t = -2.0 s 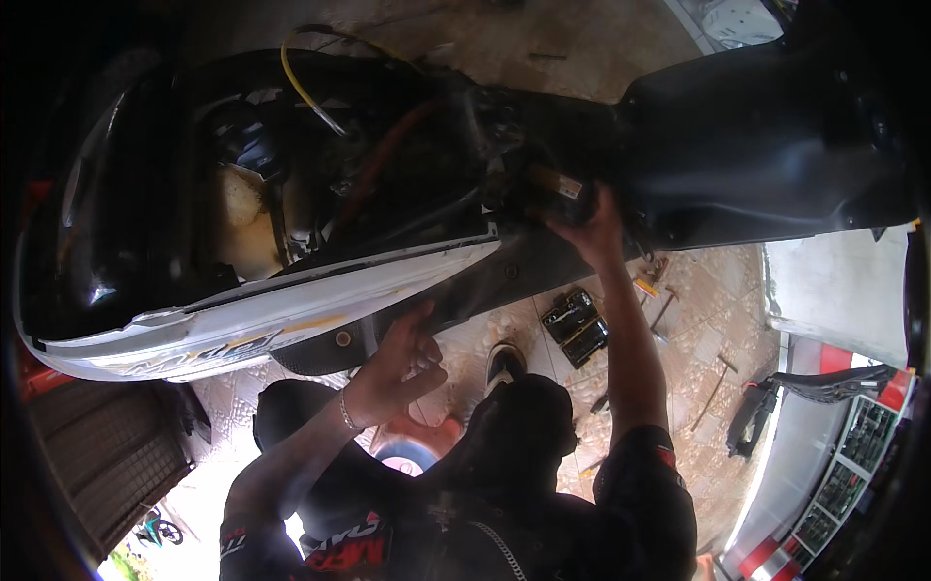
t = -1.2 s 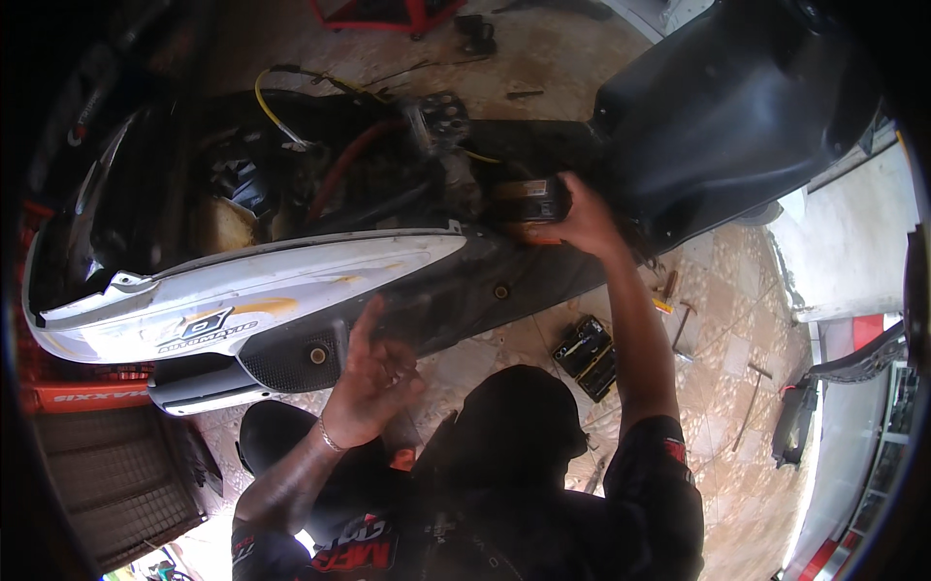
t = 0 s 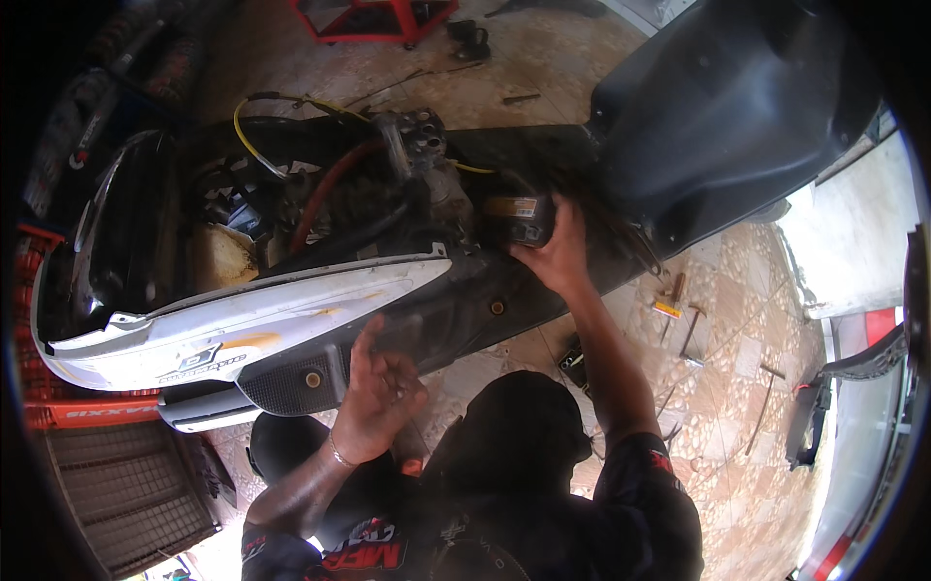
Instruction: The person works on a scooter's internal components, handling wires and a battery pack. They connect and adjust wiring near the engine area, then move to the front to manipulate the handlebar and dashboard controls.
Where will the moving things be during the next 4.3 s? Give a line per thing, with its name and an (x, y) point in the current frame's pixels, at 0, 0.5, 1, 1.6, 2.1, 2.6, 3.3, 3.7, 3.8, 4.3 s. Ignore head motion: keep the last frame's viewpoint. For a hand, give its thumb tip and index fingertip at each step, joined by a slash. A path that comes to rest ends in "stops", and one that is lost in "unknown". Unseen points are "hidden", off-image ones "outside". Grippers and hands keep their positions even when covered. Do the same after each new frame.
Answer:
black and orange battery: (516, 218) (514, 208) (512, 211) (519, 207) (519, 204) (526, 216) (518, 205) (512, 199) (511, 200) (529, 214)
right hand: (518, 248)/(555, 195) (508, 236)/(544, 182) (501, 236)/(549, 192) (514, 235)/(547, 189) (518, 235)/(550, 185) (524, 246)/(557, 195) (517, 235)/(540, 176) (513, 222)/(528, 162) (514, 223)/(529, 165) (532, 239)/(543, 180)

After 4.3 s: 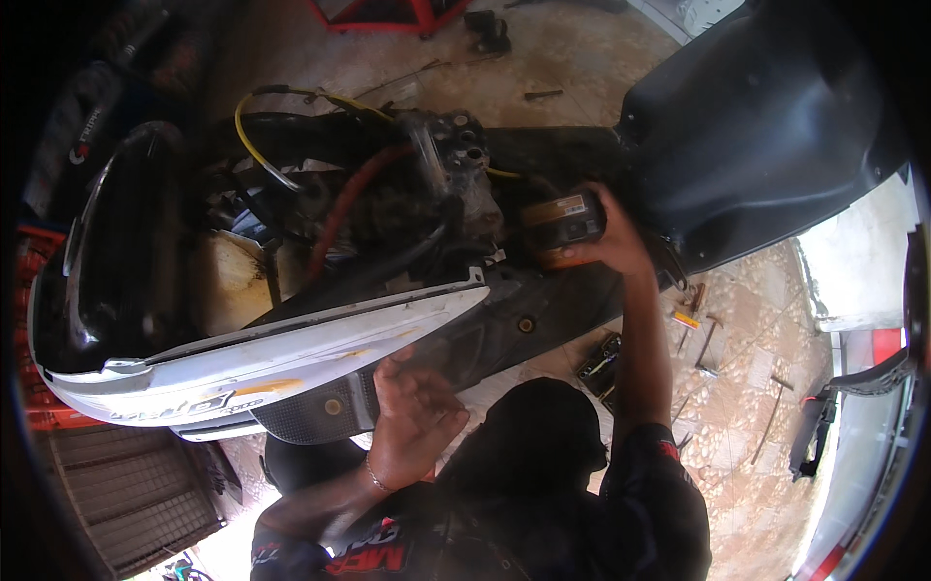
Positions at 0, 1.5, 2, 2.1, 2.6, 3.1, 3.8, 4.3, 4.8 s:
black and orange battery: (560, 224) (543, 226) (543, 222) (544, 223) (591, 241) (621, 288) (614, 301) stops
right hand: (562, 252)/(576, 188) (539, 254)/(576, 191) (541, 253)/(578, 192) (542, 256)/(579, 197) (581, 271)/(626, 228) (624, 315)/(661, 273) (608, 272)/(614, 266) stops

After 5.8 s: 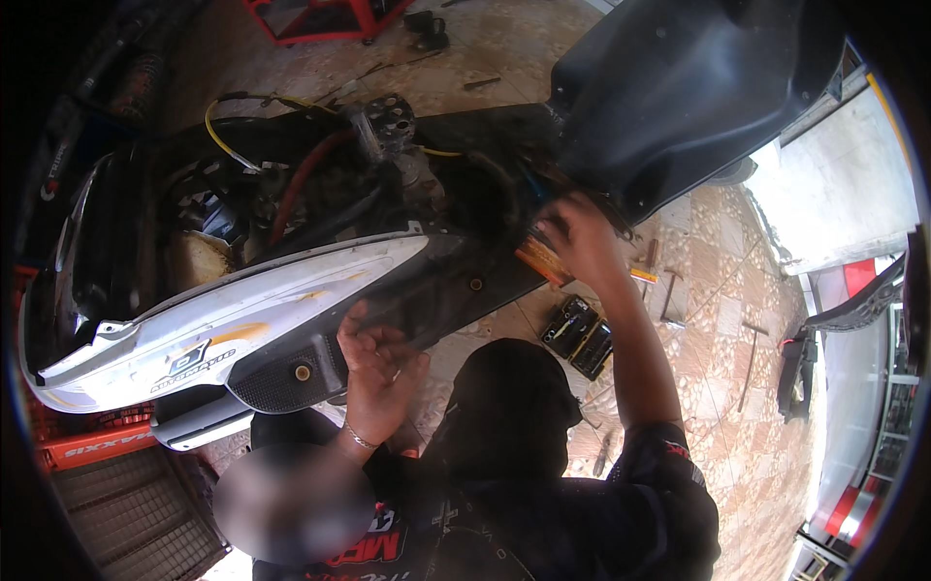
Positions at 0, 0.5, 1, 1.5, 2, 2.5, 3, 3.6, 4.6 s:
black and orange battery: (548, 251) (549, 253) (549, 252) (559, 241) (538, 204) (492, 196) (479, 200) (486, 191) (510, 197)
right hand: (546, 226)/(551, 218) (542, 227)/(550, 219) (546, 226)/(553, 218) (558, 250)/(579, 207) (536, 232)/(563, 187) (499, 225)/(504, 169) (490, 222)/(491, 159) (483, 218)/(502, 168) (499, 220)/(533, 179)

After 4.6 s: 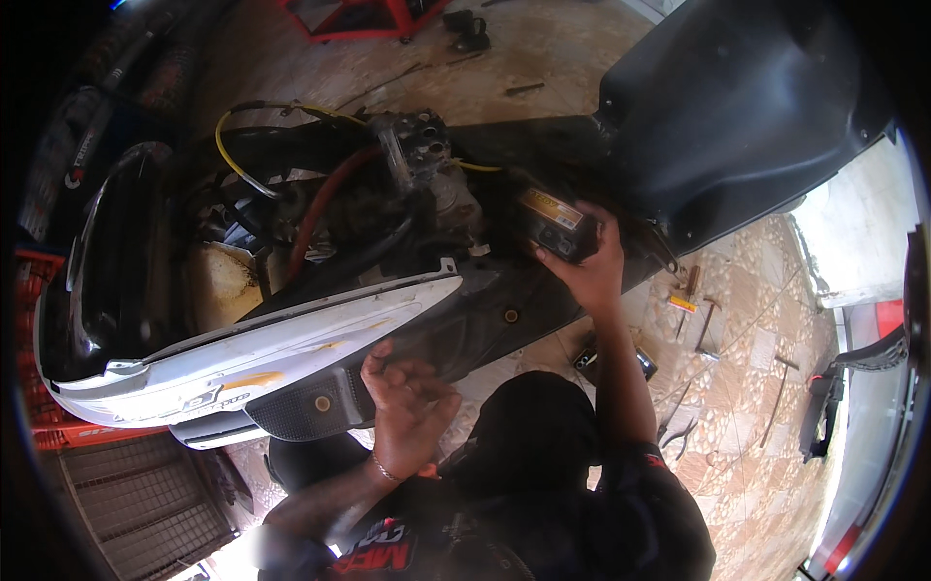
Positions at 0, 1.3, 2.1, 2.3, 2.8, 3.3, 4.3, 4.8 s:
black and orange battery: (554, 224) (536, 226) (540, 230) (536, 219) (524, 206) (514, 204) (514, 197) (510, 191)
right hand: (541, 249)/(580, 206) (546, 261)/(557, 203) (538, 265)/(567, 219) (534, 255)/(563, 210) (540, 238)/(553, 189) (528, 232)/(541, 185) (515, 228)/(542, 181) (511, 222)/(537, 168)

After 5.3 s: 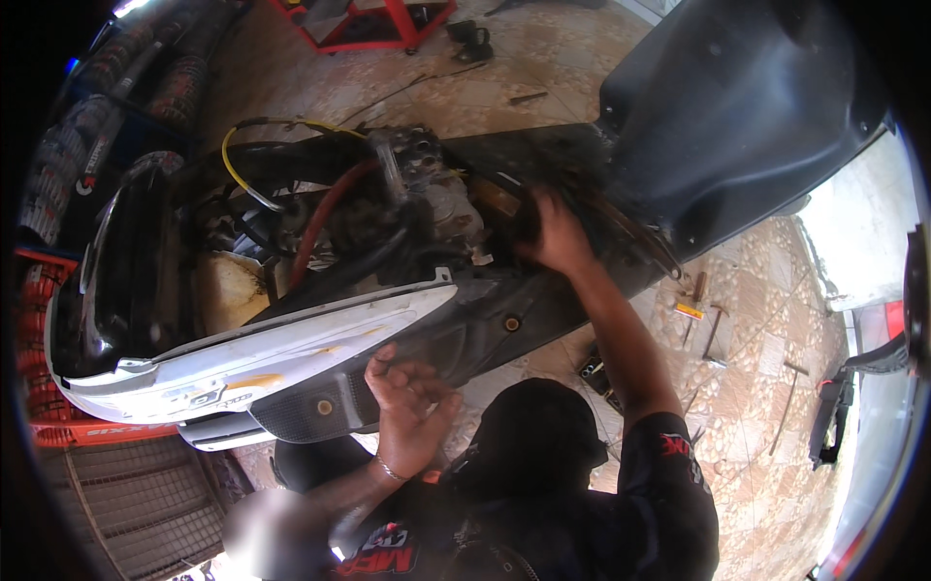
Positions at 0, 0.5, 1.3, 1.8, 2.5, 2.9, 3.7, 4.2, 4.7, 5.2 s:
wire with white connector: hidden hidden hidden hidden hidden hidden (388, 100) (385, 103) (367, 109) hidden
left hand: (452, 403)/(394, 346) (456, 404)/(398, 349) (453, 402)/(397, 346) (456, 402)/(398, 348) (458, 400)/(403, 345) (461, 400)/(405, 345) stops
right hand: (519, 247)/(531, 190) (547, 228)/(547, 169) (521, 232)/(541, 162) (520, 231)/(547, 156) (538, 226)/(558, 145) (439, 133)/(439, 78) (383, 119)/(392, 103) (386, 121)/(377, 105) (373, 124)/(362, 107) (327, 127)/(322, 125)

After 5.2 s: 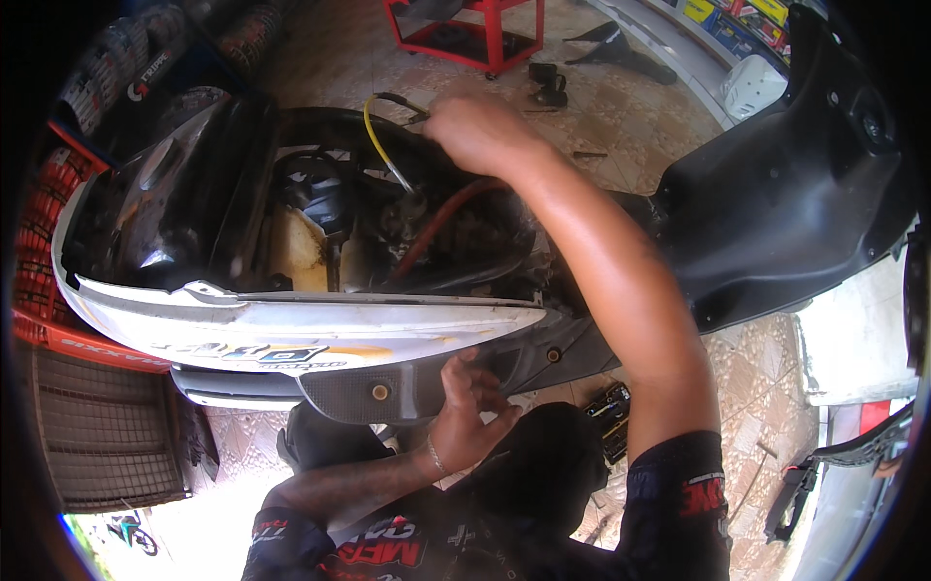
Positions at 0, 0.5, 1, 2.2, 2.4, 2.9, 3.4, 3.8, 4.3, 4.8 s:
wire with white connector: hidden hidden hidden hidden hidden hidden (465, 162) (478, 166) (476, 145) (471, 140)
yellow cable: (367, 112) (371, 111) (365, 114) (452, 105) (492, 114) (467, 107) (364, 116) stops
left hand: (510, 413)/(472, 355) (512, 412)/(474, 352) (514, 412)/(476, 352) (517, 422)/(476, 361) (515, 417)/(475, 353) (516, 417)/(475, 353) (515, 415)/(472, 352) (511, 415)/(470, 353) (474, 421)/(404, 298) (472, 160)/(459, 109)
right hand: (453, 132)/(444, 127) (442, 142)/(443, 146) (432, 162)/(430, 161) (471, 158)/(475, 149) (479, 151)/(485, 141) (456, 132)/(462, 121) (466, 172)/(467, 157) (479, 182)/(476, 160) (476, 162)/(474, 143) (483, 152)/(477, 136)

